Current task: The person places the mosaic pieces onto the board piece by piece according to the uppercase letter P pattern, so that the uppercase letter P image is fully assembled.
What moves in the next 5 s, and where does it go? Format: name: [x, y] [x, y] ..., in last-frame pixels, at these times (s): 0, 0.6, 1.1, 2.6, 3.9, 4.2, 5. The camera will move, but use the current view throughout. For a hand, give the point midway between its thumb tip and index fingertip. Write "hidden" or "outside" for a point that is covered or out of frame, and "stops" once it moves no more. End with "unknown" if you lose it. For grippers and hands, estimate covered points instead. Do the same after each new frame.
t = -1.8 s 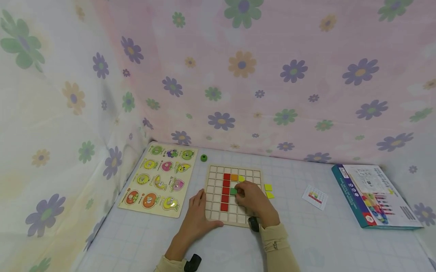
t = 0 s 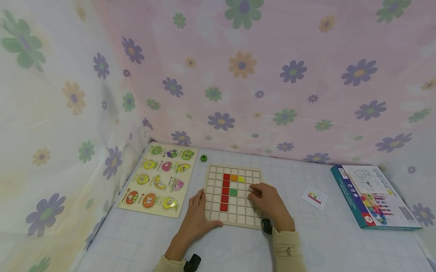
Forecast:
yellow triangular mosaic tile: [269, 196] [269, 196] [269, 197] [269, 199] [251, 193] [245, 193] [241, 191]
right hand: [253, 192] [276, 198] [276, 203] [272, 201] [255, 196] [248, 196] [243, 195]

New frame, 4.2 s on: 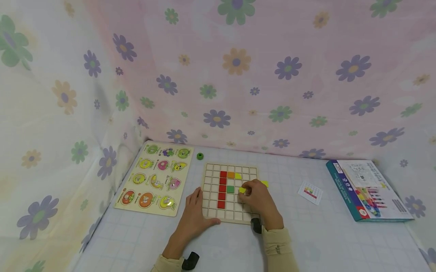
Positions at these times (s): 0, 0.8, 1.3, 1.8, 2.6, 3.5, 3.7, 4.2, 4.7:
right hand: [245, 193] [240, 192] [241, 192] [241, 192] [253, 188] [273, 188] [273, 187] stops

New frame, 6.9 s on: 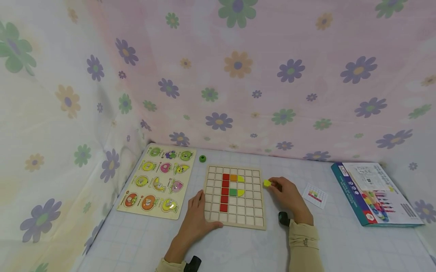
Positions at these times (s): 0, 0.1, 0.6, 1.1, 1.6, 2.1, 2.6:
yellow square mosaic tile: [267, 183] [266, 182] [256, 181] [247, 182] [243, 183] stops
right hand: [274, 185] [273, 184] [262, 183] [253, 184] [248, 184] stops

